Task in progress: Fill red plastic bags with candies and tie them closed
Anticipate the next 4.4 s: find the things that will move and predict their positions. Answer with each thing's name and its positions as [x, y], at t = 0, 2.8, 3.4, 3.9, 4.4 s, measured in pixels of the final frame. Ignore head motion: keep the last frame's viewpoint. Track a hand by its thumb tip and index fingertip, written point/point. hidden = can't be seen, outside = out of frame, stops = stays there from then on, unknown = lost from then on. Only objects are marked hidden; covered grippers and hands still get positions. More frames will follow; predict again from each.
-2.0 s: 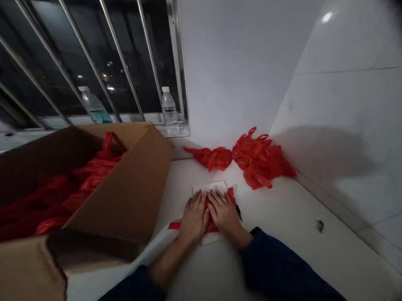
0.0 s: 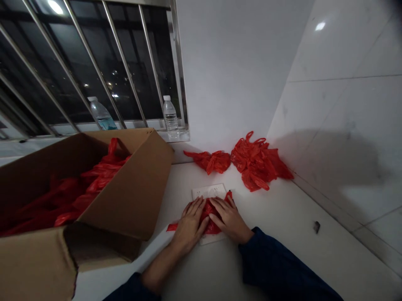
red plastic candy bag: [220, 161] [218, 157] [225, 164] [213, 215] [211, 221]
right hand: [213, 213]/[210, 199] [213, 163]/[213, 162] [229, 165]/[230, 166] [215, 192]/[211, 192] [219, 230]/[221, 230]

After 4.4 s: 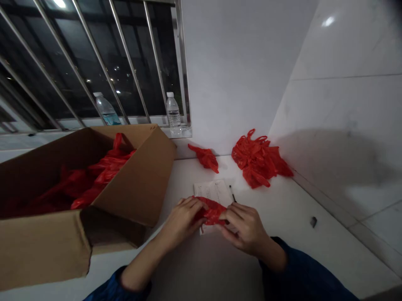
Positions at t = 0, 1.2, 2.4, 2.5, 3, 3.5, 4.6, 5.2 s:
red plastic candy bag: [212, 212] [220, 207] [216, 219] [215, 219] [220, 221] [220, 220] [221, 208] [229, 210]
left hand: [206, 219]/[208, 213] [201, 202]/[202, 203] [188, 220]/[187, 200] [192, 226]/[187, 200] [203, 238]/[194, 203] unknown
right hand: [219, 221]/[221, 221] [239, 197]/[238, 200] [232, 229]/[225, 202] [230, 222]/[222, 209] unknown

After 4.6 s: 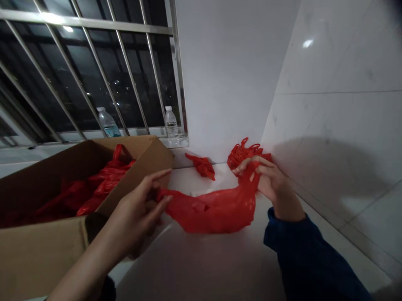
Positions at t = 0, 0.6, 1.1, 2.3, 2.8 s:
red plastic candy bag: [215, 211] [221, 211] [216, 208] [203, 214] [205, 196]
left hand: [173, 200]/[173, 175] [212, 177]/[213, 162] [213, 187]/[211, 171] [199, 181]/[200, 182] [177, 171]/[176, 170]
right hand: [252, 166]/[244, 171] [208, 181]/[209, 168] [218, 165]/[213, 167] [215, 184]/[213, 186] [242, 195]/[251, 199]

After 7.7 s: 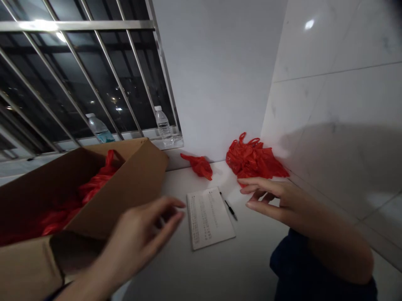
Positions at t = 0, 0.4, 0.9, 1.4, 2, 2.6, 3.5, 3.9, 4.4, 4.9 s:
red plastic candy bag: [200, 166] [200, 166] [195, 177] [191, 207] [206, 219] [202, 213] [202, 212] [203, 216] [197, 211] [198, 221]
right hand: [248, 204]/[237, 183] [250, 207]/[238, 184] [233, 198]/[226, 183] [206, 202]/[204, 198] [209, 212]/[208, 210] [222, 197]/[216, 196] [221, 198]/[220, 198] [216, 201]/[216, 198] [221, 198]/[222, 199] [211, 204]/[214, 205]

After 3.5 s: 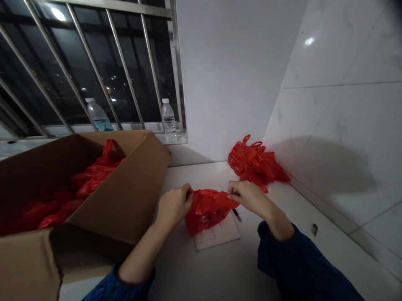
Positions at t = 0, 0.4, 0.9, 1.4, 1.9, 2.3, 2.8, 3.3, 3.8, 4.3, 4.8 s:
red plastic candy bag: [208, 210] [210, 215] [204, 208] [207, 219] [201, 212] [201, 220] [201, 234] [208, 235] [208, 234] [206, 235] [211, 216]
left hand: [191, 194]/[190, 197] [200, 201]/[207, 188] [190, 187]/[190, 189] [206, 201]/[210, 197] [178, 189]/[180, 166] [190, 205]/[193, 180] [181, 224]/[202, 199] [172, 242]/[199, 216] [172, 237]/[176, 213] [163, 235]/[169, 210] unknown
right hand: [229, 197]/[228, 197] [225, 199]/[225, 197] [230, 196]/[232, 198] [222, 202]/[225, 203] [246, 185]/[251, 178] [214, 221]/[214, 224] [204, 235]/[197, 233] [236, 240]/[215, 197] [256, 202]/[250, 183] [251, 208]/[237, 198] [259, 187]/[259, 193]

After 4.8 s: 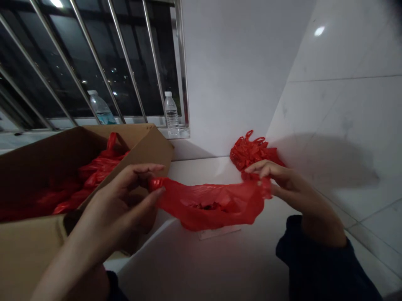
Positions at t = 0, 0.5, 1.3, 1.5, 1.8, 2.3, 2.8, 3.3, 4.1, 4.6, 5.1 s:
red plastic candy bag: [214, 207] [222, 234] [217, 206] [215, 205] [212, 206] [208, 207] [207, 203] [208, 206] [214, 214] [217, 218] [213, 216]
right hand: [261, 180]/[261, 186] [260, 162]/[248, 146] [227, 163]/[216, 166] [219, 173]/[216, 180] [223, 181]/[217, 179] [225, 190]/[227, 196] [238, 207]/[248, 211] [239, 193]/[235, 185] [226, 200]/[224, 202] [218, 201]/[214, 187] [212, 204]/[209, 191]

